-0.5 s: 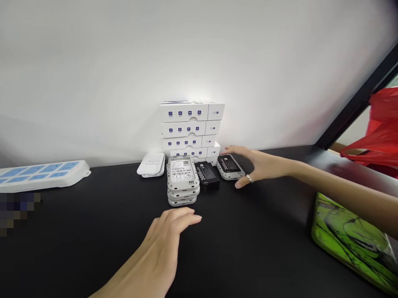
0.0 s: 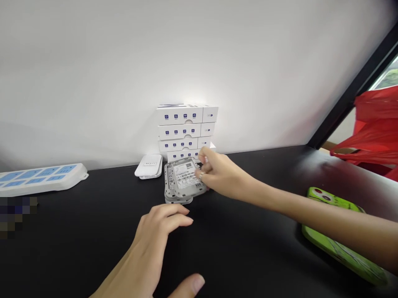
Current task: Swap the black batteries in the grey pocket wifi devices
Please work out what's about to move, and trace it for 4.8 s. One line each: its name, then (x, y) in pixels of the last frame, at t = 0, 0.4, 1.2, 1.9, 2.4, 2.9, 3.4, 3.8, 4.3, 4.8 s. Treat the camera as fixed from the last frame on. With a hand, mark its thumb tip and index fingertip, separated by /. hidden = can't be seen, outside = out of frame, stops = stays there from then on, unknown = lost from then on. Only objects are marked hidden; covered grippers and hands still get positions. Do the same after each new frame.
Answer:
grey pocket wifi device: (187, 178) (209, 263) (210, 263) (208, 265) (242, 212) (230, 167) (236, 171) stops
grey pocket wifi device: hidden (178, 180) (178, 180) (178, 180) (178, 180) (181, 179) (186, 202) (203, 271) (205, 272) (208, 271)
black 3000mAh battery: (201, 173) (201, 173) (209, 178) (208, 260) (240, 204) (229, 163) stops
black 3000mAh battery: hidden hidden (203, 174) (203, 174) (203, 174) (203, 174) (203, 174) (203, 174) (207, 175) (213, 181)
left hand: (195, 267)/(192, 222) (206, 295)/(202, 234) (203, 280)/(198, 226) outside/(185, 214) (204, 278)/(193, 226) (178, 171)/(160, 184) (182, 194)/(157, 221) (196, 250)/(165, 283) outside/(193, 220) outside/(191, 220)

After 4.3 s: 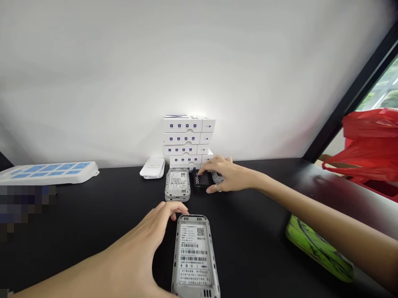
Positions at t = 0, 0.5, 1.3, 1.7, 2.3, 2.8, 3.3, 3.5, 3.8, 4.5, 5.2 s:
grey pocket wifi device: (195, 257) (197, 256) (198, 254) (239, 230) (236, 203) stops
grey pocket wifi device: (178, 182) (178, 182) (178, 182) (178, 182) (179, 182) (184, 206) (192, 262) (194, 261) (196, 259) (195, 257) (238, 202)
black 3000mAh battery: (204, 178) (209, 183) (196, 249) (238, 226) (236, 199) (235, 199) (236, 202) (236, 202) (236, 202) (236, 202) hidden
black 3000mAh battery: hidden (200, 179) (200, 179) (200, 179) (200, 179) (200, 179) (202, 180) (204, 186) (203, 195) (194, 251) (238, 198)
left hand: outside/(188, 213) outside/(186, 212) outside/(182, 210) outside/(183, 209) (184, 195)/(179, 168) (186, 235)/(182, 183) outside/(191, 221) outside/(190, 217) outside/(182, 208) outside/(177, 204) (198, 275)/(179, 205)
right hand: (206, 194)/(200, 177) (211, 203)/(205, 168) outside/(187, 234) (249, 267)/(219, 205) (240, 212)/(239, 204) (231, 196)/(233, 200) (201, 195)/(199, 175) (206, 205)/(203, 179) (203, 222)/(199, 181) outside/(180, 228) (253, 231)/(226, 190)

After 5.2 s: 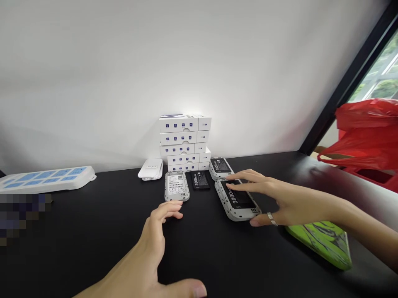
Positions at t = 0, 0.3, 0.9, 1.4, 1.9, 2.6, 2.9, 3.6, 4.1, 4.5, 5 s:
grey pocket wifi device: (237, 199) (237, 198) (239, 201) (239, 201) (239, 201) (239, 201) (239, 201) (234, 198) (208, 230) (195, 233) (195, 233)
grey pocket wifi device: (177, 186) (177, 186) (184, 215) (185, 217) (185, 217) (227, 165) (221, 163) stops
black 3000mAh battery: (237, 195) (237, 194) (239, 197) (239, 197) (239, 197) (239, 197) (239, 197) (232, 191) (209, 229) (194, 228) (193, 228)
black 3000mAh battery: (200, 180) (200, 180) (201, 180) (198, 176) (184, 212) (227, 163) (221, 161) stops
left hand: (200, 275)/(178, 206) (184, 216)/(176, 177) (189, 251)/(180, 189) (190, 252)/(176, 188) (190, 252)/(172, 185) (189, 232)/(177, 189) (189, 233)/(178, 190) (190, 227)/(183, 201) (188, 233)/(182, 199) (190, 276)/(187, 197) (188, 273)/(182, 193)
right hand: (252, 227)/(225, 188) (254, 226)/(226, 186) (203, 194)/(194, 176) (200, 196)/(193, 169) (193, 245)/(177, 199) (237, 181)/(231, 161) (225, 175)/(222, 162) (223, 196)/(231, 179) (210, 239)/(205, 209) (182, 228)/(196, 213) (193, 255)/(192, 209)

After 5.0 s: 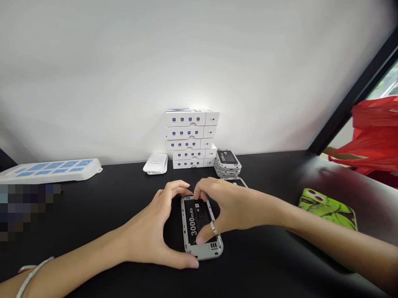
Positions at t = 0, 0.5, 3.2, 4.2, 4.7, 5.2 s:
grey pocket wifi device: (236, 183) (236, 183) hidden (210, 244) stops
grey pocket wifi device: (201, 227) (202, 229) (181, 181) stops
black 3000mAh battery: (235, 183) hidden hidden (209, 223) (204, 178) (201, 175)
black 3000mAh battery: (199, 222) (200, 220) (198, 174) (198, 174) (198, 174) hidden
left hand: (193, 265)/(188, 187) (190, 259)/(185, 196) (182, 206)/(183, 182) (207, 292)/(194, 204) (208, 292)/(195, 206) (207, 292)/(196, 209)
right hand: (199, 248)/(198, 204) (206, 224)/(191, 197) unknown

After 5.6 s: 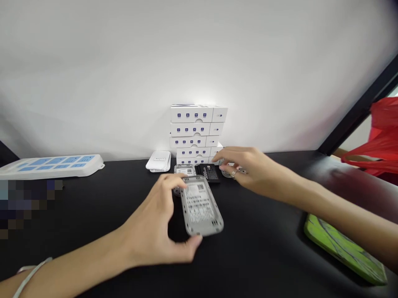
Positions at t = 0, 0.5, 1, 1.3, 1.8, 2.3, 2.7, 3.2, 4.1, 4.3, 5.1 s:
grey pocket wifi device: (201, 205) (187, 177) (188, 174) (188, 174) (188, 174) (188, 174) (188, 174) (188, 174) (188, 174) (188, 174) hidden
grey pocket wifi device: (231, 166) (231, 166) (237, 159) (236, 227) (211, 240) (210, 239) (212, 237) (211, 241) (210, 238) (203, 214) (186, 172)
black 3000mAh battery: (233, 156) (233, 156) (237, 156) (234, 218) (210, 234) (210, 231) (210, 231) (215, 207) (209, 170) stops
left hand: (193, 237)/(187, 191) (180, 187)/(178, 168) (185, 197)/(184, 174) (204, 252)/(194, 192) outside/(205, 205) (202, 280)/(193, 213) (200, 279)/(190, 215) (201, 275)/(190, 211) (201, 278)/(190, 217) (196, 247)/(180, 198) (185, 192)/(180, 169)
right hand: (224, 165)/(212, 165) (232, 171)/(226, 144) (232, 172)/(231, 145) (265, 261)/(224, 190) (229, 294)/(213, 228) (229, 284)/(211, 217) (216, 258)/(209, 215) (216, 198)/(207, 180) (211, 177)/(205, 168) (219, 174)/(212, 164) (234, 178)/(227, 150)

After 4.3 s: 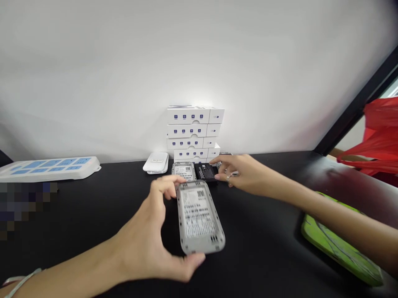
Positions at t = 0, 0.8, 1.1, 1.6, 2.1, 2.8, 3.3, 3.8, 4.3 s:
grey pocket wifi device: (231, 165) (231, 166) (242, 197) (213, 254) (212, 253) (212, 249) (212, 248) (213, 252) (185, 177)
grey pocket wifi device: (200, 217) (183, 174) (183, 174) (183, 174) (183, 174) (183, 174) (183, 174) (183, 174) hidden
black 3000mAh battery: (230, 161) (231, 164) (240, 192) (212, 249) (211, 249) (226, 188) (207, 168) stops
left hand: (193, 251)/(177, 200) (182, 194)/(177, 171) (200, 246)/(197, 221) outside/(200, 205) outside/(196, 206) (213, 295)/(190, 206) (213, 296)/(194, 213) (205, 297)/(200, 222) (183, 192)/(174, 160)
right hand: (216, 175)/(210, 165) (231, 179)/(225, 151) (259, 232)/(228, 178) outside/(203, 234) (231, 295)/(209, 233) (220, 187)/(214, 164) (212, 180)/(206, 170) (217, 171)/(214, 166) (231, 179)/(223, 150)

